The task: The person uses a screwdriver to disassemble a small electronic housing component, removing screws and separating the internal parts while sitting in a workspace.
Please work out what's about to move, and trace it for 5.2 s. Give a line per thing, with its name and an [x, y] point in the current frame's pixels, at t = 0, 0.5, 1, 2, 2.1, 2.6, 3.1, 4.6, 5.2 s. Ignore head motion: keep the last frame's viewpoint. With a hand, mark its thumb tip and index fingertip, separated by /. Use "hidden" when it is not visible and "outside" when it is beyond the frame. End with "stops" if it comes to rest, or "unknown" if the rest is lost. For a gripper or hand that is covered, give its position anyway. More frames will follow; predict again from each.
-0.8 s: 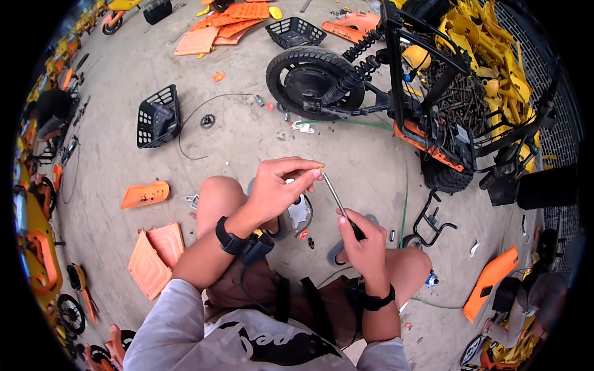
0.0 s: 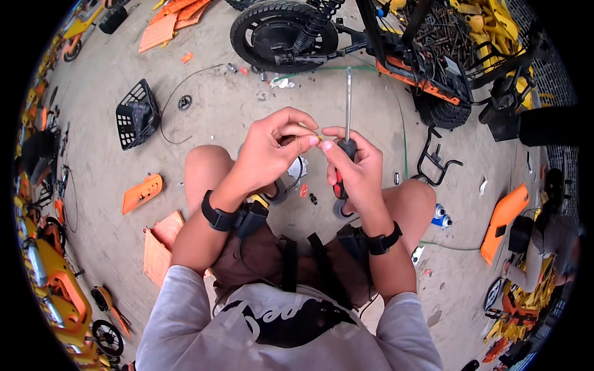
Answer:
screwdriver with black and red handle: [347, 141] [371, 148] [377, 148] [366, 155] [364, 154] [364, 156] [363, 155] [359, 159] [351, 151]
small black component with yellow wires: [304, 134] [310, 148] [311, 145] [302, 149] [302, 148] [303, 147] [304, 149] [304, 150] [294, 127]
left hand: [313, 140]/[313, 128] [327, 153]/[329, 145] [331, 146]/[331, 143] [322, 148]/[324, 144] [321, 148]/[323, 143] [324, 149]/[326, 146] [325, 151]/[328, 148] [326, 151]/[328, 150] [308, 122]/[316, 123]
right hand: [326, 144]/[323, 135] [346, 143]/[345, 141] [351, 144]/[349, 133] [335, 153]/[340, 146] [335, 153]/[339, 145] [332, 155]/[338, 147] [333, 153]/[338, 147] [331, 156]/[337, 148] [345, 152]/[335, 144]

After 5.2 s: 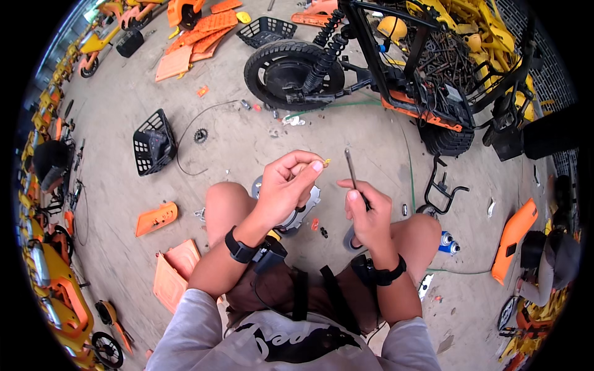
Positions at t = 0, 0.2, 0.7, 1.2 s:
screwdriver with black and red handle: [355, 188] [345, 192] [337, 193] [336, 190]
left hand: [317, 164]/[324, 164] [308, 161]/[319, 160] [306, 168]/[312, 161] [301, 158]/[310, 163]
right hand: [351, 189]/[342, 182] [344, 190]/[334, 185] [335, 196]/[332, 193] [334, 193]/[330, 192]

